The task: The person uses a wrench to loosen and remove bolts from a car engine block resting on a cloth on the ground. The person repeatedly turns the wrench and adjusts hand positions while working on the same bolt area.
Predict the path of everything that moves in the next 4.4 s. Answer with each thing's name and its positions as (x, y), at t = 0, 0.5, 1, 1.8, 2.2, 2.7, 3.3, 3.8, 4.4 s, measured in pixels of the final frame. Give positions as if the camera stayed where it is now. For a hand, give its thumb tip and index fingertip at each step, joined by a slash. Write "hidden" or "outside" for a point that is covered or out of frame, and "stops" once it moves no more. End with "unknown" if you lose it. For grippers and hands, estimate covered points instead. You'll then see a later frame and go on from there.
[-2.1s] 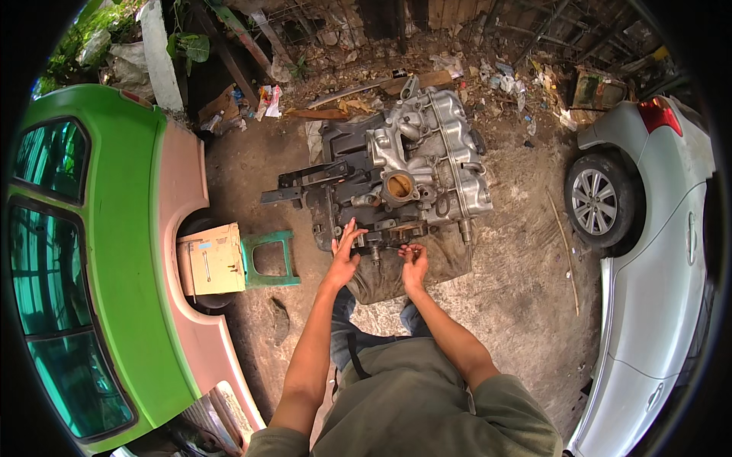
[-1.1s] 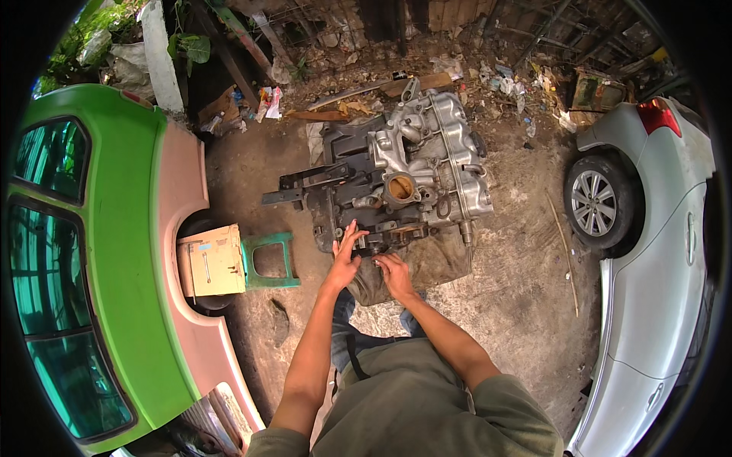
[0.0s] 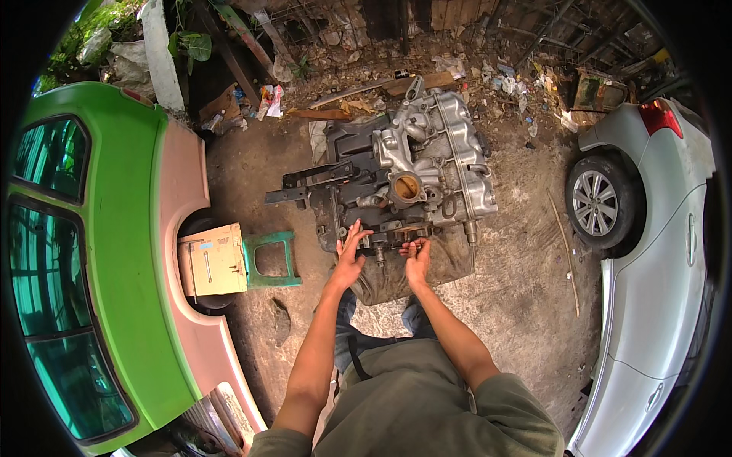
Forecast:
small metal wrench: (409, 246) (408, 247) (386, 256) (389, 262) (400, 253) (413, 249) (410, 251) (378, 263) (401, 258)
right hand: (413, 241)/(413, 242) (413, 243)/(412, 243) (385, 260)/(388, 254) (401, 271)/(386, 263) (398, 255)/(398, 253) (418, 242)/(416, 243) (418, 246)/(414, 246) (374, 267)/(375, 263) (399, 258)/(400, 257)

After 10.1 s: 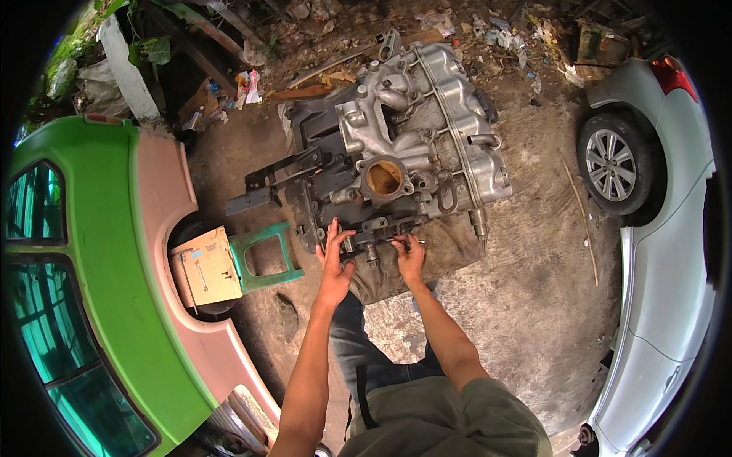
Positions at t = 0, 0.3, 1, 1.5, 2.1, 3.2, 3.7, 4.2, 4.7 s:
small metal wrench: (409, 241) (413, 240) (426, 262) (426, 238) (413, 250) (392, 250) (394, 261) (407, 250) (408, 250)
left hand: (350, 267)/(355, 234) (350, 267)/(355, 233) (353, 261)/(358, 230) (349, 257)/(357, 228) (345, 255)/(349, 232) stops
right hand: (394, 241)/(397, 237) (399, 241)/(400, 237) (421, 255)/(423, 261) (421, 234)/(423, 238) (413, 243)/(406, 247) (385, 250)/(390, 250) (389, 264)/(394, 262) (412, 245)/(413, 248) (418, 249)/(419, 249)

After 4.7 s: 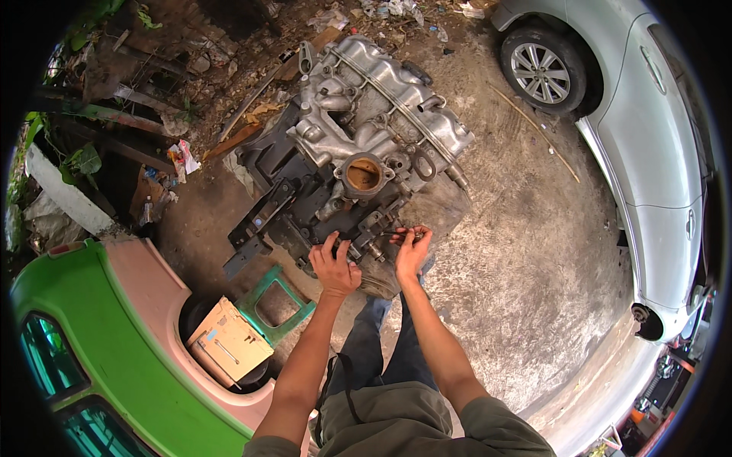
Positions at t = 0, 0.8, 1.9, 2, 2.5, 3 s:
small metal wrench: (403, 233) (379, 255) (402, 229) (402, 228) (378, 255) (399, 241)
right hand: (411, 228)/(412, 228) (375, 263)/(380, 259) (413, 223)/(417, 222) (413, 222)/(416, 220) (376, 259)/(385, 256) (405, 241)/(412, 237)

